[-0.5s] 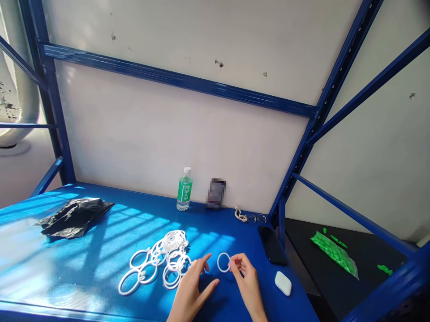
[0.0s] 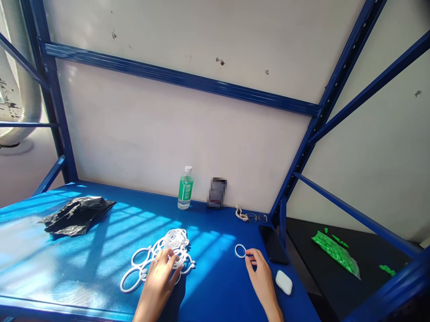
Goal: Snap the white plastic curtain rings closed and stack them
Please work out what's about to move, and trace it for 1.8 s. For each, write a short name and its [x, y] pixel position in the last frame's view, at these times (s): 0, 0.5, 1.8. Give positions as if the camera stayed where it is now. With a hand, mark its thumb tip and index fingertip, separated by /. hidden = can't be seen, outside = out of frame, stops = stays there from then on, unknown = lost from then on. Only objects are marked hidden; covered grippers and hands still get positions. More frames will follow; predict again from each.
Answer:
white plastic curtain ring: hidden [198, 258] [214, 276]
left hand: [179, 261]/[179, 260] [196, 264]/[199, 269] [219, 284]/[217, 263]
right hand: [247, 255]/[244, 255] [230, 262]/[227, 257] [224, 268]/[222, 276]

